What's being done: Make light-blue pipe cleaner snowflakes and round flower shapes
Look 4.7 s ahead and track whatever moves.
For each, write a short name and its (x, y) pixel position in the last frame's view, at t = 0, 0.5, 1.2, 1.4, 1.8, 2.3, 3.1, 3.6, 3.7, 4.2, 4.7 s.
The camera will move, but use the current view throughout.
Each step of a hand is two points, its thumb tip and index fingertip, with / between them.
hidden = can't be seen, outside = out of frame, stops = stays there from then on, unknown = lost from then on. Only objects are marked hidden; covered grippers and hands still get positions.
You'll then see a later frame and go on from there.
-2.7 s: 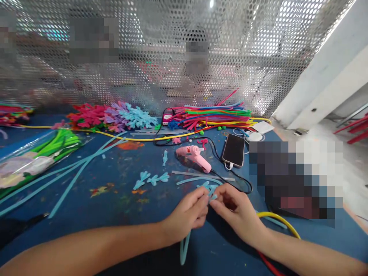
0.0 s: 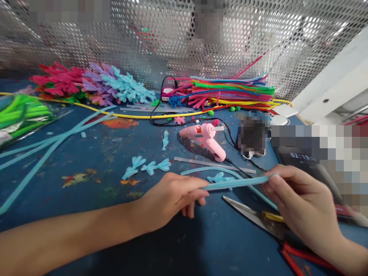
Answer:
light-blue pipe cleaner: (221, 185) (209, 189) (201, 195) (200, 196) (193, 198) (195, 205) (194, 202) stops
left hand: (205, 193)/(209, 204) (187, 194)/(191, 195) (175, 200)/(167, 194) (173, 204)/(163, 197) (177, 202)/(164, 199) (182, 215)/(165, 204) stops
right hand: (268, 181)/(265, 180) (253, 186)/(255, 196) (248, 195)/(257, 212) (250, 198)/(255, 212) (260, 168)/(259, 170) (211, 120)/(214, 121) (179, 121)/(172, 123) (184, 111)/(187, 106) (195, 100)/(198, 96) (201, 117)/(191, 116) (210, 111)/(208, 111)

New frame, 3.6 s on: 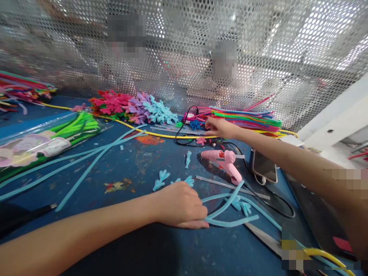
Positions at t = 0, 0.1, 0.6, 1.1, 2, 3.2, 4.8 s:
light-blue pipe cleaner: (217, 219) (218, 219) (217, 218) (217, 218) (217, 218) (219, 217) (224, 208)
left hand: (207, 228)/(193, 217) (207, 228)/(193, 217) (206, 227)/(193, 217) (208, 228)/(193, 217) (207, 227)/(193, 217) (207, 225)/(193, 217) (211, 218)/(207, 210)
right hand: (206, 135)/(207, 130) (215, 126)/(217, 122) (219, 140)/(210, 139) (227, 136)/(225, 136) (219, 141)/(220, 144) (193, 139)/(188, 141) unknown

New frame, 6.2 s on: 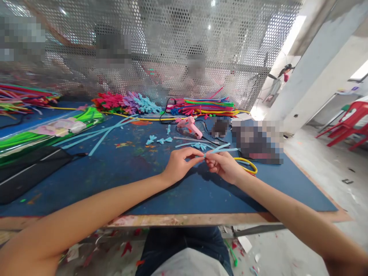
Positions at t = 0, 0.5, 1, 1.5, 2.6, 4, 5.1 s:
light-blue pipe cleaner: (216, 152) (217, 155) (217, 157) (218, 194) (221, 162) (204, 160) (201, 163)
left hand: (204, 160)/(204, 157) (202, 163)/(204, 160) (202, 166)/(200, 168) (201, 172)/(196, 174) (201, 168)/(197, 177) (205, 163)/(204, 164) (201, 164)/(202, 165)
right hand: (207, 156)/(207, 159) (206, 161)/(209, 165) (206, 165)/(206, 170) (205, 177)/(210, 182) (205, 165)/(208, 175) (208, 161)/(205, 159) (206, 163)/(204, 164)

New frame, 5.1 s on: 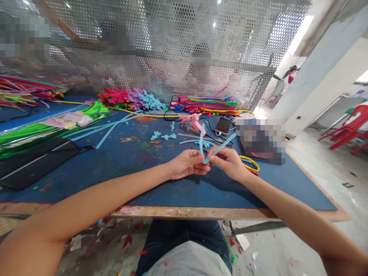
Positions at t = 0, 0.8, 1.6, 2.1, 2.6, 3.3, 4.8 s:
light-blue pipe cleaner: (205, 159) (202, 152) (203, 148) (201, 151) (203, 154) (206, 158) (206, 157)
left hand: (205, 159)/(205, 160) (205, 153)/(202, 151) (206, 155)/(205, 155) (205, 153)/(200, 153) (205, 158)/(202, 157) (202, 154)/(203, 154) (204, 155)/(206, 156)
right hand: (210, 159)/(208, 159) (216, 163)/(209, 163) (212, 155)/(208, 154) (206, 155)/(201, 153) (205, 156)/(203, 155) (206, 155)/(206, 157) (205, 158)/(207, 162)

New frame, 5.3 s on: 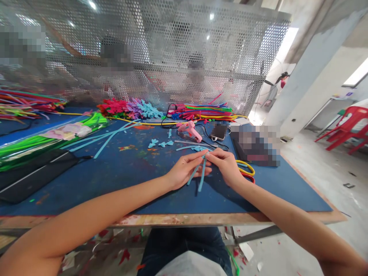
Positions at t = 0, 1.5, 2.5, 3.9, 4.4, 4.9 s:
light-blue pipe cleaner: (203, 163) (203, 159) (196, 176) (199, 166) (197, 161) (197, 153)
left hand: (203, 160)/(208, 151) (198, 165)/(203, 160) (200, 176)/(196, 180) (200, 168)/(200, 170) (201, 159)/(202, 161) (198, 157)/(199, 157)
right hand: (207, 155)/(205, 158) (205, 156)/(208, 165) (205, 180)/(204, 180) (202, 171)/(203, 175) (205, 159)/(204, 160) (207, 157)/(207, 158)

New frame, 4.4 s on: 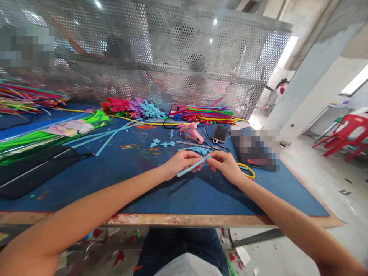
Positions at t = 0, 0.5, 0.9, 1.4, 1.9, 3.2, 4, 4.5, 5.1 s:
light-blue pipe cleaner: (200, 162) (200, 155) (198, 159) (197, 179) (199, 164) (202, 168) (206, 164) (208, 172) (207, 165)
left hand: (203, 160)/(204, 163) (201, 158)/(201, 158) (199, 161)/(201, 161) (199, 179)/(204, 179) (204, 170)/(203, 168) (204, 170)/(202, 168) (206, 168)/(205, 165) (206, 178)/(203, 175) (207, 170)/(204, 170)
right hand: (207, 161)/(206, 161) (209, 158)/(209, 159) (208, 157)/(205, 166) (206, 173)/(208, 177) (207, 172)/(207, 175) (206, 170)/(205, 172) (210, 163)/(209, 161) (209, 180)/(206, 176) (207, 170)/(206, 169)

